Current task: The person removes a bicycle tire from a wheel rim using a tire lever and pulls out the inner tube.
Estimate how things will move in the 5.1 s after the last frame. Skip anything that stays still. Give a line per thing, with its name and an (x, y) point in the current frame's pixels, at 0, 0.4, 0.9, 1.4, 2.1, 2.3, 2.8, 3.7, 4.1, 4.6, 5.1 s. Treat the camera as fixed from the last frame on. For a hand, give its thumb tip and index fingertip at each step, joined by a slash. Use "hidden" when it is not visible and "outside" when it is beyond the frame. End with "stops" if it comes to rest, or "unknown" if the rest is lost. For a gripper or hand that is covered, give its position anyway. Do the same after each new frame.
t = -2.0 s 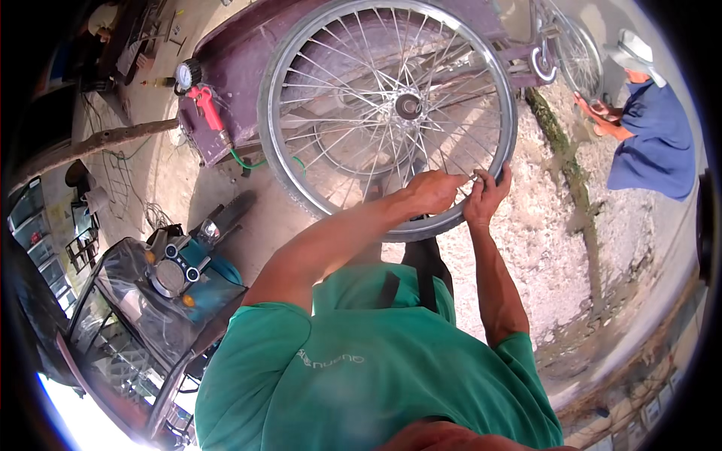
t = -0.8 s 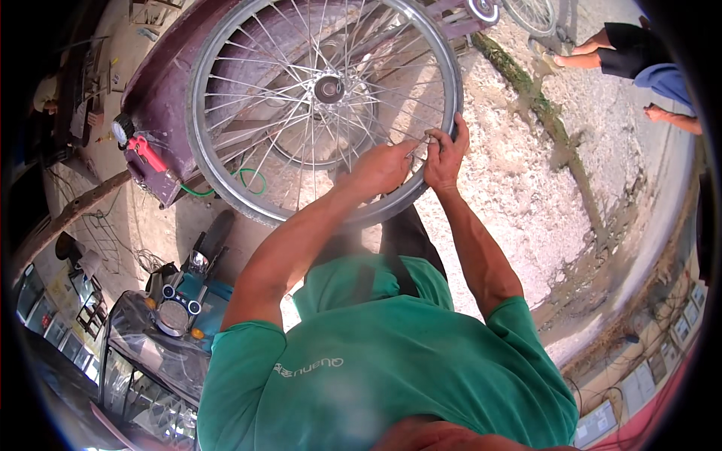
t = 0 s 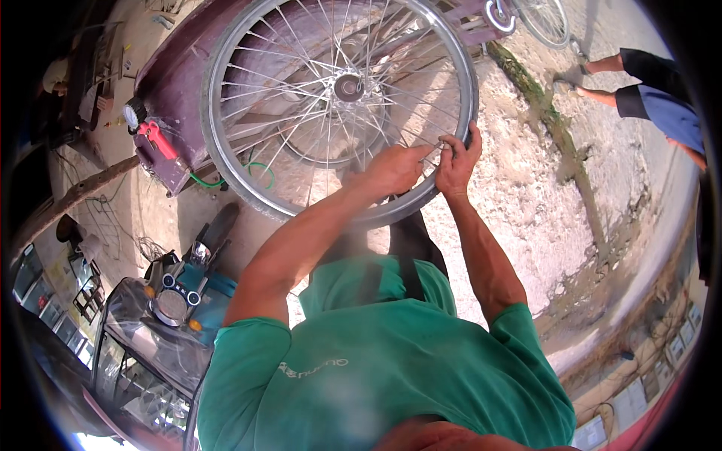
spoked wheel with gray tire: (341, 101) (338, 102) (338, 101) (337, 101) (336, 99) (334, 101) (330, 104) (306, 142) (329, 111) (333, 103) (320, 115)
blue-handled screwdriver: (433, 148) (434, 148) (434, 147) (435, 148) (434, 147) (435, 146) (436, 146) (384, 192) (481, 152) (438, 100) (249, 155)
left hand: (414, 166)/(427, 150) (420, 169)/(428, 156) (418, 167)/(429, 152) (419, 167)/(430, 153) (421, 166)/(430, 154) (421, 165)/(430, 150) (423, 164)/(437, 147) (365, 194)/(367, 183) (267, 184)/(272, 177) (254, 170)/(270, 172) (258, 187)/(275, 181)

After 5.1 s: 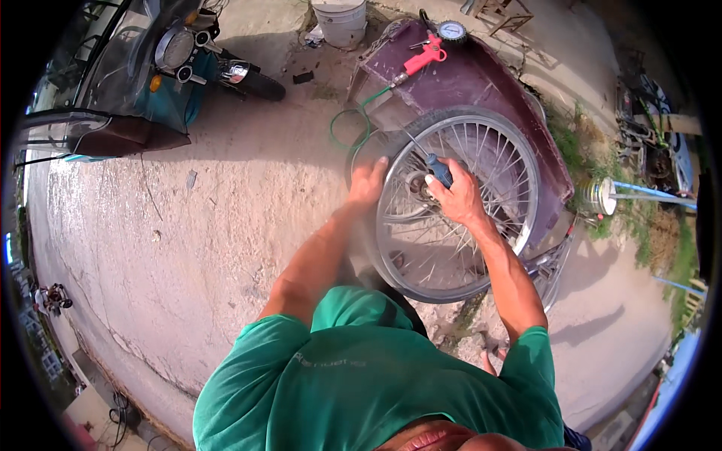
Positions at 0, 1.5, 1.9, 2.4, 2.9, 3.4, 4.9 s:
blue-handled screwdriver: (433, 162) (425, 127) (448, 170) (446, 184) (456, 172) (454, 171) (439, 171)
left hand: (382, 157)/(378, 165) (401, 160)/(399, 168) (402, 160)/(396, 170) (402, 146)/(396, 156) (386, 178)/(378, 191) (380, 171)/(384, 181) (391, 122)/(396, 144)
right hand: (428, 178)/(435, 162) (431, 134)/(437, 128) (455, 179)/(456, 164) (445, 191)/(454, 179) (451, 179)/(460, 170) (449, 179)/(459, 168) (437, 184)/(448, 171)

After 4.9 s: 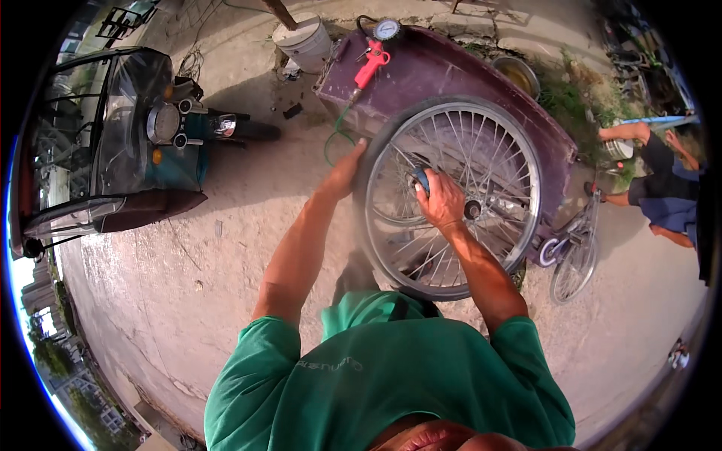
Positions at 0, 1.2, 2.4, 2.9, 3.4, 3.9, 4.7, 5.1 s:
spoked wheel with gray tire: (449, 198) (447, 194) (444, 188) (429, 183) (435, 187) (441, 187) (449, 189) (453, 195)
blue-handled screwdriver: (419, 173) (492, 179) (384, 110) (382, 118) (407, 102) (450, 146) (437, 169) (422, 169)
left hand: (360, 140)/(374, 158) (375, 170)/(387, 185) (392, 193)/(400, 206) (392, 189)/(400, 203) (396, 188)/(406, 197) (392, 187)/(401, 199) (392, 170)/(378, 161) (376, 175)/(359, 164)
right hand: (420, 186)/(428, 170) (496, 191)/(500, 180) (379, 107)/(380, 99) (382, 107)/(380, 106) (414, 106)/(409, 99) (454, 159)/(449, 140) (438, 182)/(444, 162) (426, 180)/(433, 165)

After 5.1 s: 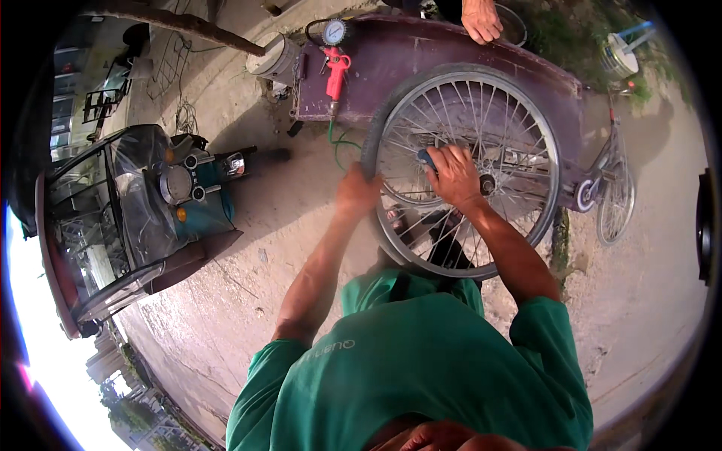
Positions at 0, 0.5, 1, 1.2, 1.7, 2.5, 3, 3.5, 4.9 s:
spoked wheel with gray tire: (463, 171) (465, 174) (465, 174) (465, 173) (462, 172) (456, 181) (452, 181) stops
blue-handled screwdriver: (422, 157) (413, 163) (420, 161) (486, 176) (474, 242) (413, 195) (410, 171) (364, 158) (431, 191)
left hand: (379, 176)/(361, 169) (372, 170)/(354, 158) (375, 199)/(363, 192) (380, 216)/(370, 210) (378, 215)/(369, 219) (389, 202)/(390, 205) (377, 179)/(381, 190) (381, 182)/(383, 194) (385, 193)/(380, 200)
right hand: (429, 166)/(431, 149) (423, 175)/(424, 155) (432, 173)/(433, 158) (488, 188)/(493, 179) (477, 251)/(480, 237) (428, 204)/(420, 185) (420, 177)/(413, 159) (369, 154)/(370, 144) (440, 202)/(428, 181)

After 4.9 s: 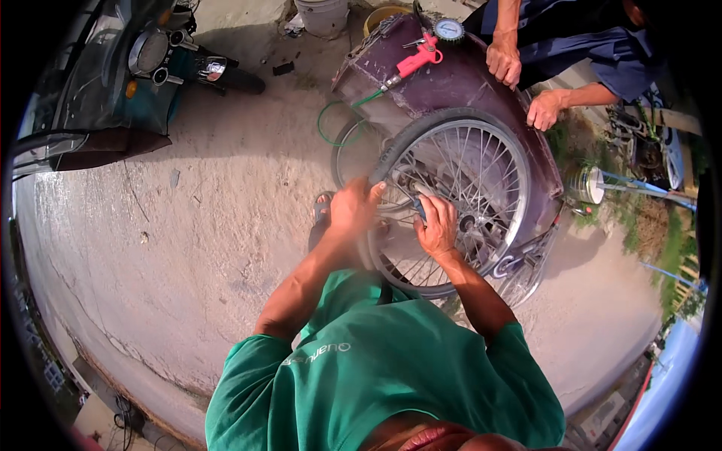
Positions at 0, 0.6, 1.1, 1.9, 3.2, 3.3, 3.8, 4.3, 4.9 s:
blue-handled screwdriver: (417, 204) (410, 207) (405, 204) (449, 247) (382, 154) (382, 151) (437, 179) (419, 198) (424, 192)
left hand: (382, 183)/(366, 187) (397, 155)/(392, 134) (361, 202)/(355, 197) (385, 149)/(370, 155) (375, 171)/(373, 183) (376, 171)/(374, 183) (381, 168)/(375, 179) (404, 157)/(391, 139) (371, 170)/(365, 169)
right hand: (418, 217)/(423, 195) (411, 218)/(413, 199) (407, 217)/(411, 199) (450, 257)/(456, 242) (386, 132)/(386, 125) (379, 132)/(379, 124) (443, 192)/(442, 170) (421, 210)/(429, 192) (421, 202)/(430, 188)

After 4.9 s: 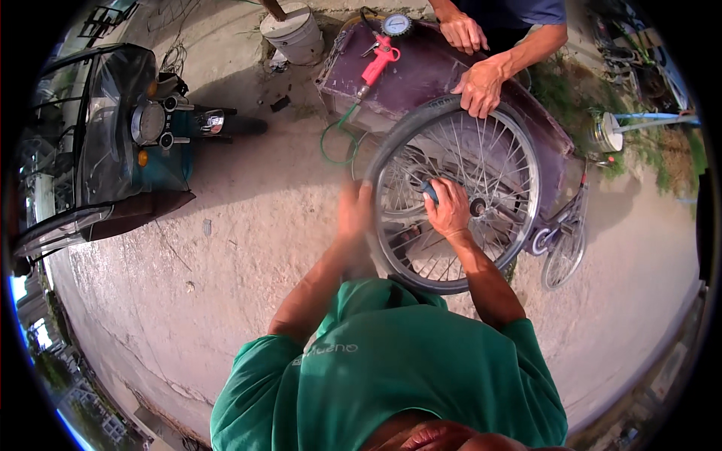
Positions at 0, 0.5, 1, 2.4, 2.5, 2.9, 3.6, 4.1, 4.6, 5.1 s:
blue-handled screwdriver: (428, 187) (476, 204) (432, 175) (433, 185) (433, 186) (423, 185) (424, 184) (419, 194) (445, 159) (469, 186)
left hand: (368, 180)/(366, 180) (369, 177)/(368, 188) (365, 169)/(374, 178) (378, 161)/(381, 164) (381, 159)/(376, 156) (393, 148)/(386, 133) (400, 134)/(397, 118) (378, 149)/(371, 132) (367, 175)/(366, 183) (369, 154)/(368, 161)
right hand: (427, 197)/(432, 182) (476, 215)/(480, 202) (442, 182)/(441, 166) (434, 190)/(439, 174) (433, 193)/(439, 178) (428, 196)/(435, 177) (429, 194)/(437, 178) (426, 206)/(431, 189) (444, 171)/(453, 160) (474, 193)/(478, 174)

